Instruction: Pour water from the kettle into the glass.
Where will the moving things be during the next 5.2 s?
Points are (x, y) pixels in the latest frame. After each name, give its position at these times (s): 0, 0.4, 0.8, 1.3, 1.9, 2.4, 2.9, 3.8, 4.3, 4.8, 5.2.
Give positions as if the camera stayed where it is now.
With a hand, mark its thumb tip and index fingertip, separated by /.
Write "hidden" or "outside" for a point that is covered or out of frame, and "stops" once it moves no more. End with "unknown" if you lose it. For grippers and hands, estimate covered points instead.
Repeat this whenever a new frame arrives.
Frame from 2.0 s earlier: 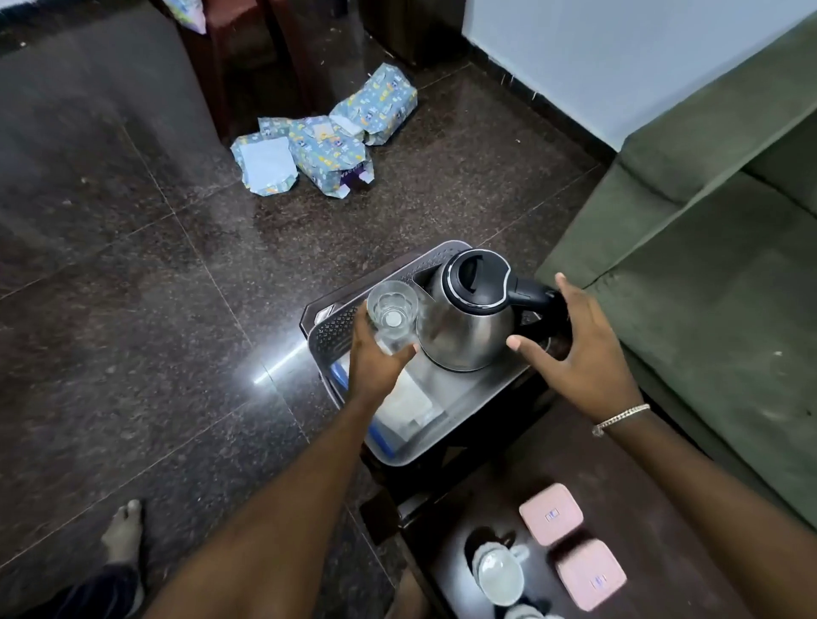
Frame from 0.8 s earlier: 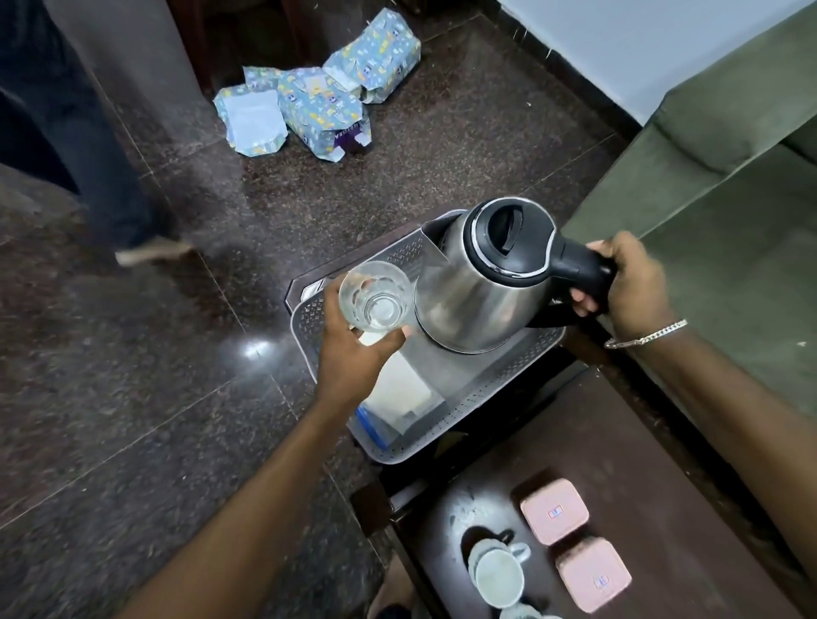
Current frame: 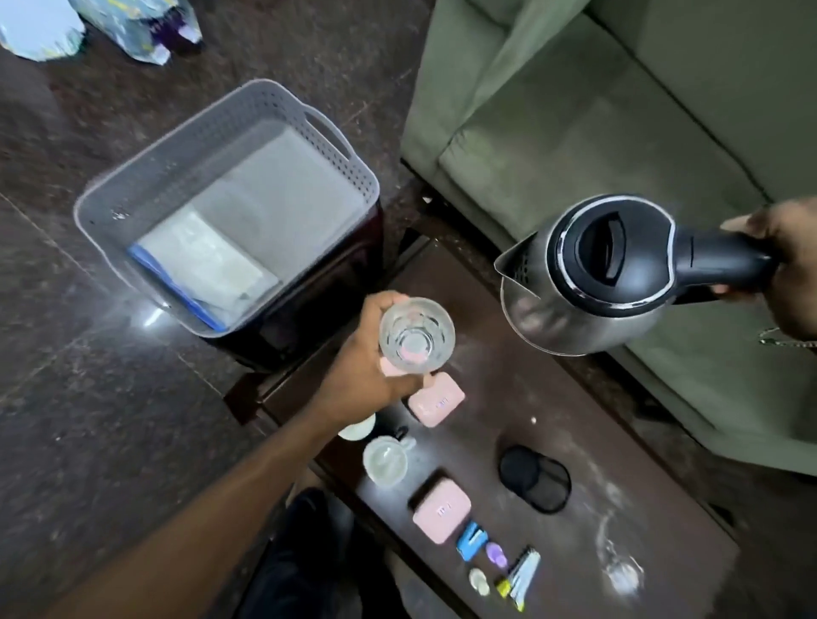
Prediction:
steel electric kettle: (514, 301) (637, 386) (635, 442) (623, 464) (620, 468) (627, 482) (634, 486) (637, 487) (634, 484) (630, 473) (633, 456)
clear drinking glass: (416, 337) (487, 438) (498, 444) stops
left hand: (427, 382)/(406, 306) (484, 471)/(485, 408) (495, 476)/(494, 417) (493, 475)/(492, 420) (492, 475)/(497, 423) (485, 470)/(488, 420) stops

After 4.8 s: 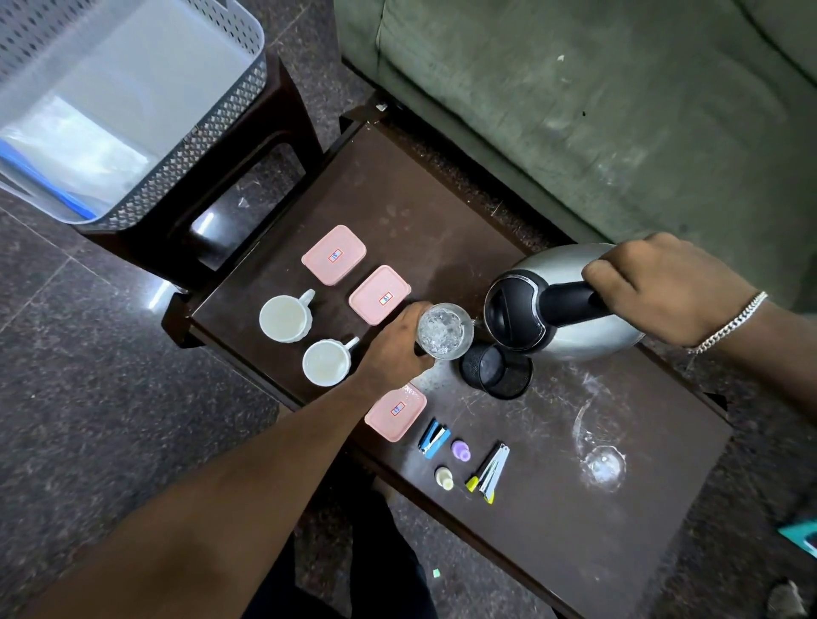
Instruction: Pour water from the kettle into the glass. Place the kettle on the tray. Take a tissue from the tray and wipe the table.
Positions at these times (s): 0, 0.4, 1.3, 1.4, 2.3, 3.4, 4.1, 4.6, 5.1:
steel electric kettle: (557, 304) (569, 295) (539, 206) (522, 188) outside outside (133, 1) stops
clear zip bag with blue seal: (71, 158) (71, 158) (71, 158) (71, 158) (71, 158) (71, 158) (71, 158) (70, 161) (34, 117)
white folded tissue: (79, 149) (79, 149) (79, 149) (79, 149) (79, 149) (79, 149) (79, 149) (79, 149) (57, 110)
left hand: (430, 357)/(431, 311) (432, 361)/(432, 313) (470, 296)/(436, 193) (464, 281)/(422, 170) (157, 39)/outside (133, 67)/outside (88, 128)/(24, 57) (80, 139)/(33, 127) (38, 110)/(48, 114)
right hand: (588, 261)/(629, 292) (639, 245)/(654, 274) (690, 163)/(654, 190) (680, 138)/(659, 155) outside outside outside (59, 186)/(82, 147) (63, 112)/(55, 121)

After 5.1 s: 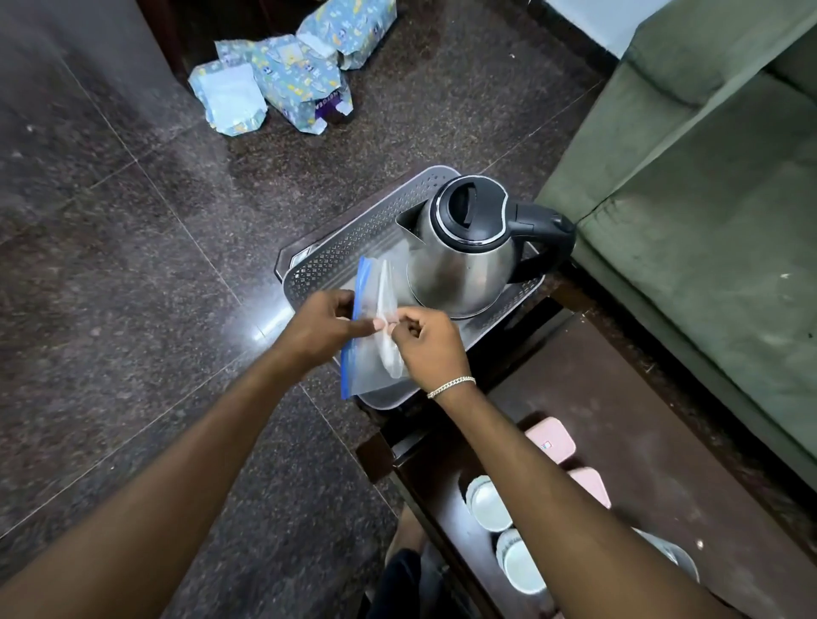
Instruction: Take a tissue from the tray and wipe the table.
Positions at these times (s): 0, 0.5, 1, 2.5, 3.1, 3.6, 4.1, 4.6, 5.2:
clear zip bag with blue seal: (375, 327) (491, 372) (727, 470) outside outside outside outside (816, 563) outside
white folded tissue: (389, 322) (527, 366) hidden outside outside outside hidden outside outside
left hand: (385, 327)/(378, 319) (472, 335)/(481, 346) (763, 409)/(724, 452) outside outside outside (811, 555)/outside (773, 532)/(789, 523) outside/(808, 534)
right hand: (397, 328)/(391, 334) (553, 374)/(558, 353) (716, 500)/(730, 493) outside outside outside outside outside outside

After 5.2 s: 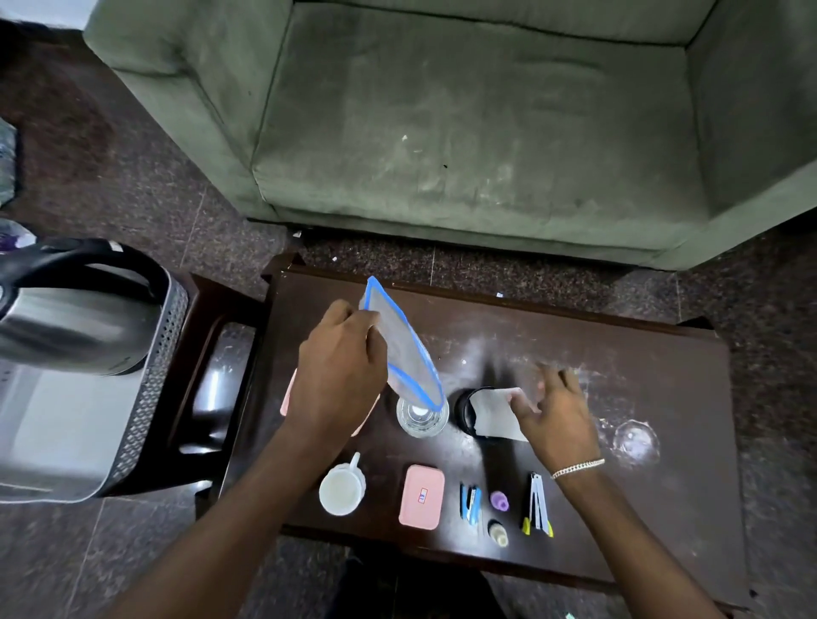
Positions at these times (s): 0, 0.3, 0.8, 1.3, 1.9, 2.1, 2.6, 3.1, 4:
clear zip bag with blue seal: (403, 347) (427, 314) (452, 317) (463, 320) (471, 343) (476, 342) (477, 333) (471, 354) (362, 363)
left hand: (366, 330)/(372, 326) (381, 326)/(392, 314) (394, 329)/(335, 228) (433, 329)/(410, 268) (426, 350)/(423, 313) (444, 378)/(439, 314) (447, 395)/(430, 289) (420, 353)/(421, 322) (294, 331)/(265, 333)
right hand: (513, 394)/(528, 367) (432, 393)/(447, 330) (503, 335)/(536, 337) (562, 305)/(575, 240) (514, 357)/(523, 320) (513, 357)/(525, 318) (516, 388)/(537, 310) (522, 368)/(535, 321) (422, 320)/(423, 331)

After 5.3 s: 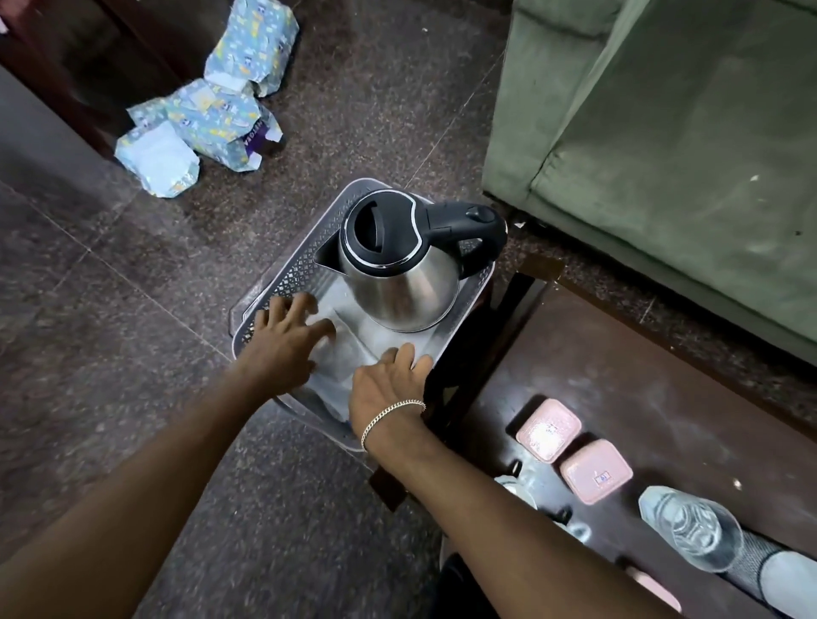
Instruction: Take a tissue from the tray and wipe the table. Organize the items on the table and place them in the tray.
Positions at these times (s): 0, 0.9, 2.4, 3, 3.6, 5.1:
clear zip bag with blue seal: (342, 357) (340, 357) (323, 354) stops
small pink box: (548, 429) (548, 429) (555, 437) (451, 404) (333, 373) (337, 371)
small pink box: (595, 471) (595, 471) (584, 464) (492, 423) (368, 393) (370, 397)
left hand: (309, 376)/(331, 333) (331, 403)/(324, 329) (539, 458)/(575, 408) (439, 444)/(476, 359) (313, 408)/(354, 338) (353, 432)/(396, 348)
right hand: (366, 386)/(365, 383) (355, 388)/(354, 380) (573, 488)/(619, 441) (482, 460)/(528, 381) (353, 422)/(391, 361) (446, 468)/(478, 404)

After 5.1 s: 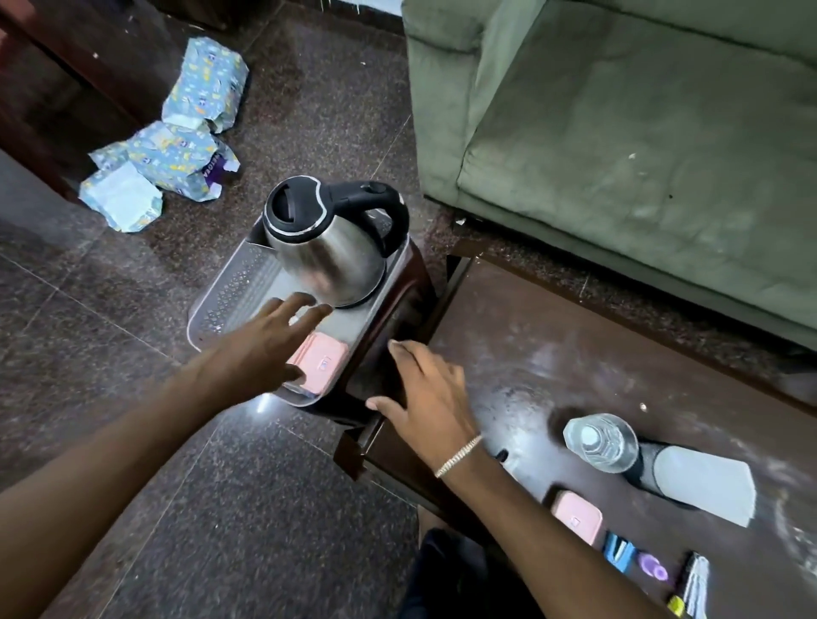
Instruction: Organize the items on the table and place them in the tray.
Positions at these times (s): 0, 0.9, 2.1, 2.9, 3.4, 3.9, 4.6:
white cup: hidden (459, 452) (250, 288) (269, 284) (270, 276) (268, 267) (266, 274)
white cup: hidden (498, 488) (332, 315) (335, 319) stops
left hand: (294, 384)/(324, 307) (453, 471)/(460, 420) (267, 314)/(249, 274) (282, 310)/(268, 266) (287, 301)/(263, 265) (288, 287)/(262, 253) (343, 346)/(334, 305)
right hand: (371, 399)/(395, 344) (487, 504)/(503, 460) (322, 342)/(347, 301) (326, 341)/(353, 306) (317, 334)/(355, 308) (320, 336)/(362, 296) (388, 377)/(419, 331)

